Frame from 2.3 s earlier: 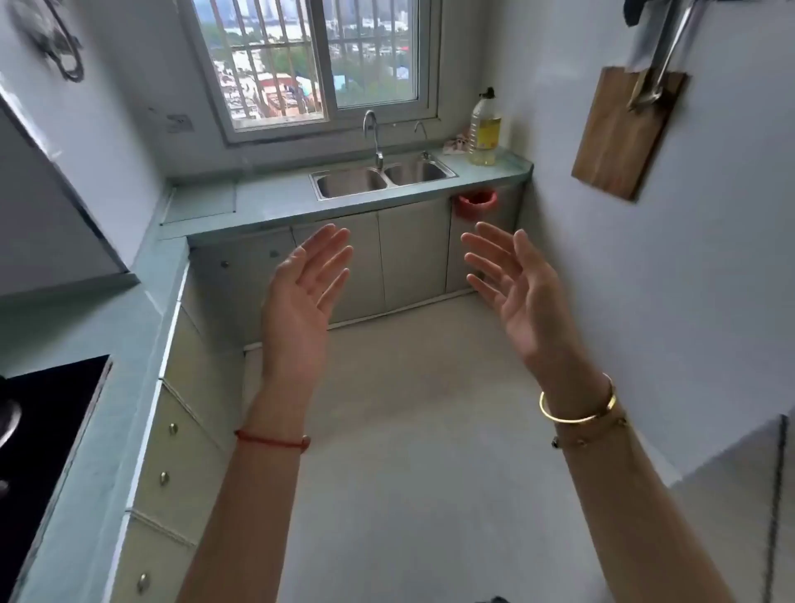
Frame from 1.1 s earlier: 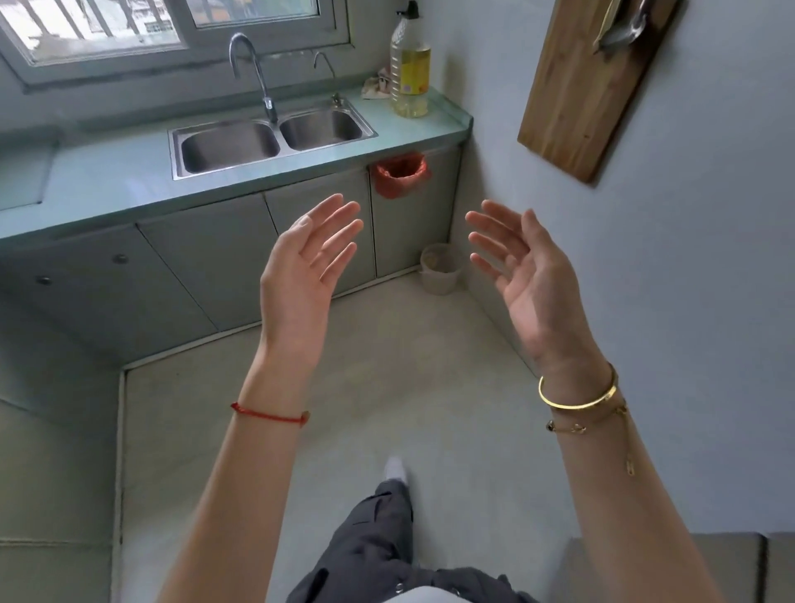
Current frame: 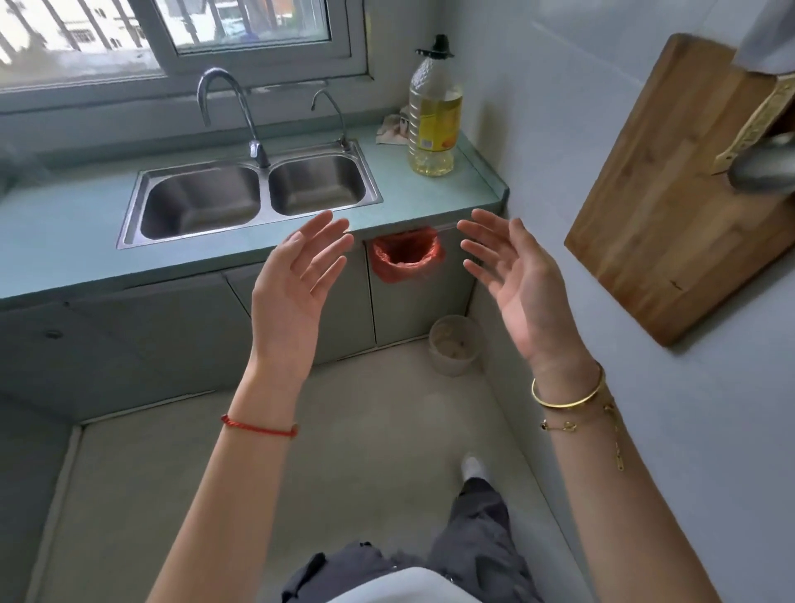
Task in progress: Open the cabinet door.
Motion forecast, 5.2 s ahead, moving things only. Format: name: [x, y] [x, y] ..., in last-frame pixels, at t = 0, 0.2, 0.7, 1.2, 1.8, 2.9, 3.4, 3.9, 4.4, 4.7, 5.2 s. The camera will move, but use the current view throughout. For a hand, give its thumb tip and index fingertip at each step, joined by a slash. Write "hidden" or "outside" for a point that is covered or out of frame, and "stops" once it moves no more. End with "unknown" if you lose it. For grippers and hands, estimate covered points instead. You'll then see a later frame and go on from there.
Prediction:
left hand: [299, 240]/[331, 217] [320, 211]/[339, 188] [322, 210]/[322, 188] [199, 318]/[182, 289] [60, 407]/[35, 376] outside outside outside outside outside outside
right hand: [513, 221]/[476, 213] [498, 173]/[464, 173] [446, 131]/[413, 142] [304, 169]/[275, 190] [162, 209]/[134, 239] outside outside outside outside outside outside

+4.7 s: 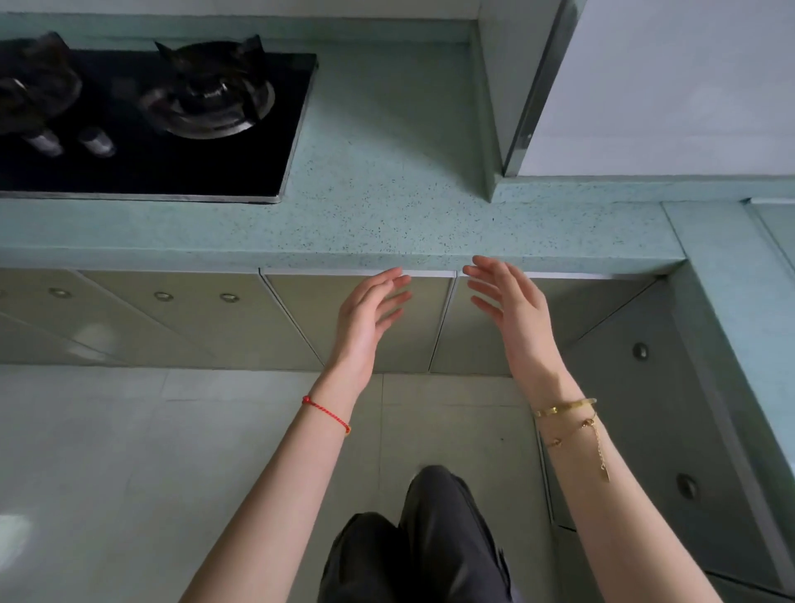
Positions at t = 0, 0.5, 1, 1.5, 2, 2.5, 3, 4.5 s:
olive cabinet door with silver trim: [360, 323] [360, 323] [360, 323] [366, 327] [352, 367] [346, 386] [291, 391] [240, 366]
left hand: [392, 284]/[405, 271] [405, 299]/[403, 278] [407, 292]/[406, 267] [406, 308]/[405, 281] [405, 387]/[387, 366] [378, 453]/[351, 434] [270, 484]/[246, 484] [339, 385]/[336, 367]
right hand: [498, 265]/[475, 262] [468, 290]/[455, 282] [465, 292]/[457, 281] [456, 290]/[454, 278] [427, 363]/[425, 368] [376, 433]/[381, 438] [255, 476]/[261, 471] [374, 368]/[371, 363]

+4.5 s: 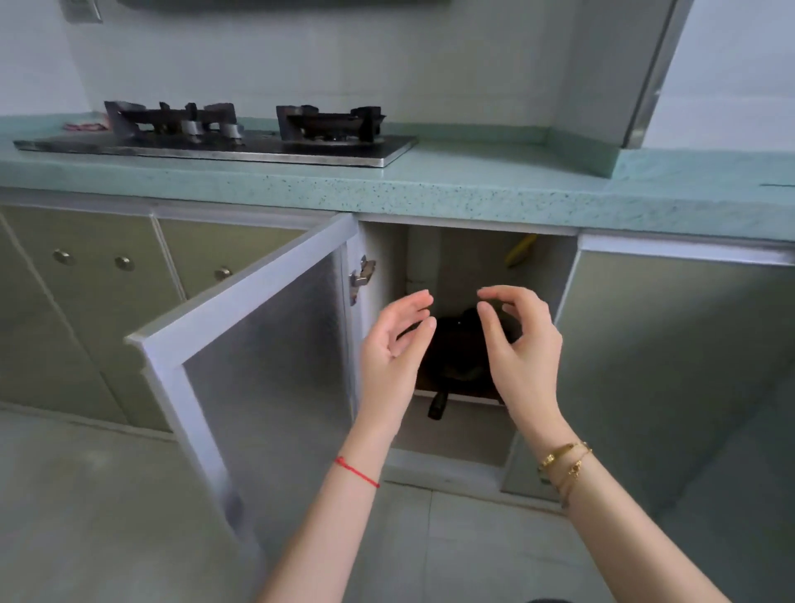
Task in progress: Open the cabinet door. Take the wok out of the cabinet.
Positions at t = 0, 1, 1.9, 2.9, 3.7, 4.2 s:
gray-green cabinet door with silver trim: [652, 373] [673, 374] [755, 473] outside [608, 481] [608, 481]
left hand: [432, 321]/[431, 296] [576, 293]/[576, 286] outside outside [644, 371]/[644, 345] [447, 378]/[449, 361]
right hand: [485, 307]/[480, 297] [611, 258]/[616, 244] outside outside [767, 377]/[763, 372] [492, 384]/[484, 392]

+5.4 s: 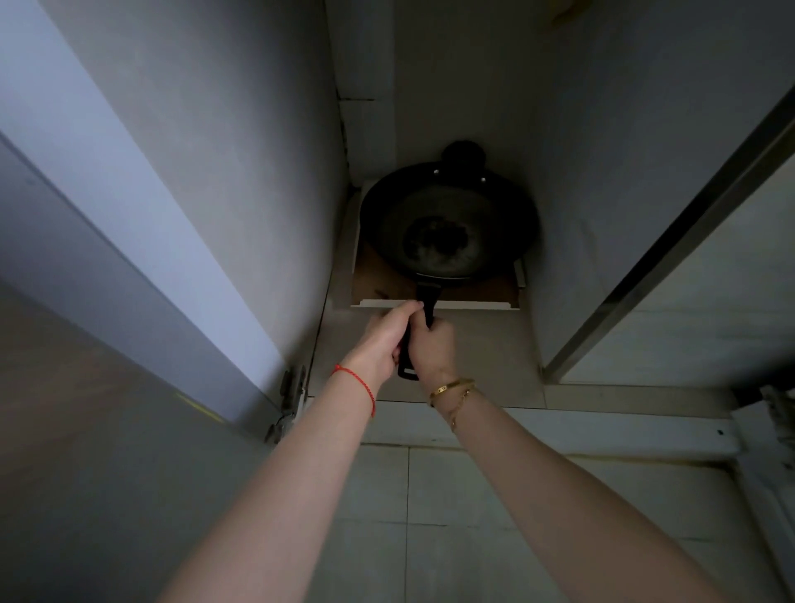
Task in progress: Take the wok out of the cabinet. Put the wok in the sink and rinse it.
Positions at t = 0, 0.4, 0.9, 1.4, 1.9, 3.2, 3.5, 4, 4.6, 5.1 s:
black wok with long handle: [447, 225] [446, 234] [442, 247] hidden hidden hidden hidden hidden hidden hidden
left hand: [422, 301]/[417, 316] [420, 328]/[431, 338] [428, 441]/[424, 441] unknown
right hand: [415, 309]/[401, 329] [440, 328]/[416, 354] [458, 425]/[416, 463] unknown

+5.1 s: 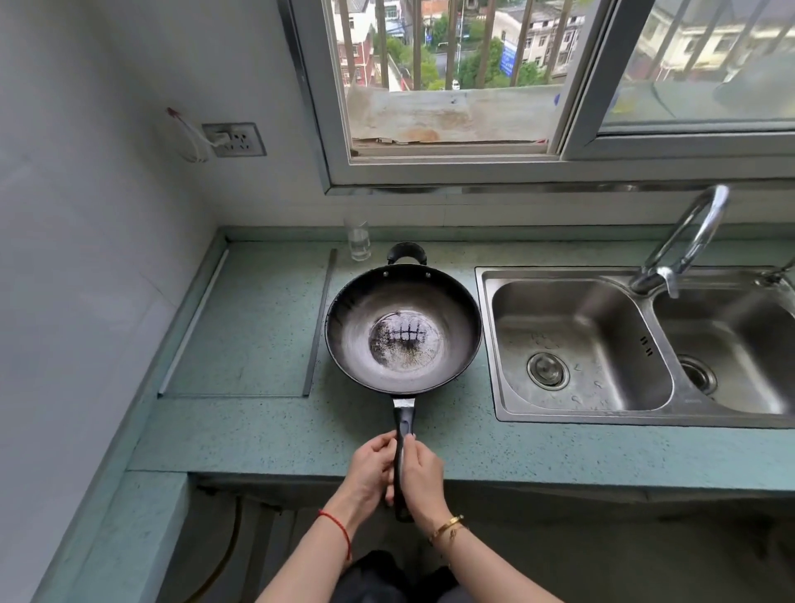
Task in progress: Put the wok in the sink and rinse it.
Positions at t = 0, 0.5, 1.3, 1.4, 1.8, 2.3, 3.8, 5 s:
black wok with long handle: [402, 329] [398, 331] [396, 331] [396, 331] [394, 331] [445, 309] [614, 339] [617, 341]
left hand: [401, 442]/[408, 439] [394, 446]/[403, 441] [393, 439]/[405, 446] [398, 436]/[403, 453] [403, 436]/[416, 444] [455, 421]/[457, 430] [639, 439]/[641, 449] [633, 447]/[639, 458]
right hand: [407, 436]/[390, 457] [415, 435]/[385, 464] [418, 437]/[396, 460] [408, 434]/[385, 458] [410, 433]/[389, 460] [459, 417]/[436, 443] [642, 437]/[627, 462] [700, 315]/[681, 317]

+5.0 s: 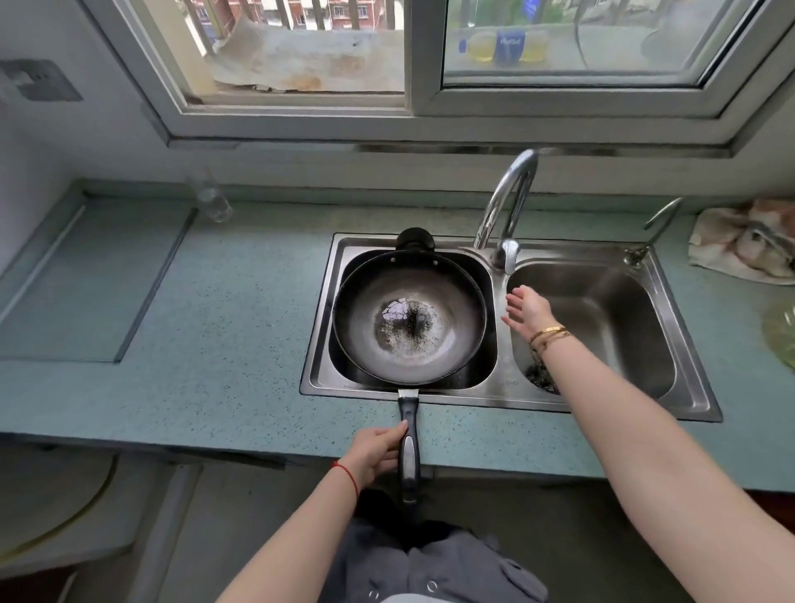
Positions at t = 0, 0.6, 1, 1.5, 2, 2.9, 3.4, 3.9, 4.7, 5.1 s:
black wok with long handle: [409, 318] [409, 315] [408, 314] [408, 314] [408, 315] [408, 314] [407, 316] [404, 316] [409, 311] [381, 284]
left hand: [410, 426]/[409, 438] [410, 426]/[409, 436] [410, 425]/[408, 435] [410, 424]/[409, 434] [410, 424]/[409, 436] [410, 425]/[409, 434] [410, 426]/[405, 434] [408, 427]/[404, 433] [423, 417]/[430, 418] [416, 402]/[412, 399]
right hand: [516, 294]/[509, 295] [515, 259]/[509, 269] [521, 258]/[509, 274] [524, 256]/[509, 271] [507, 263]/[505, 262] [502, 275]/[506, 265] [467, 350]/[469, 367] [400, 434]/[399, 454] [407, 425]/[413, 437] [399, 415]/[403, 429]

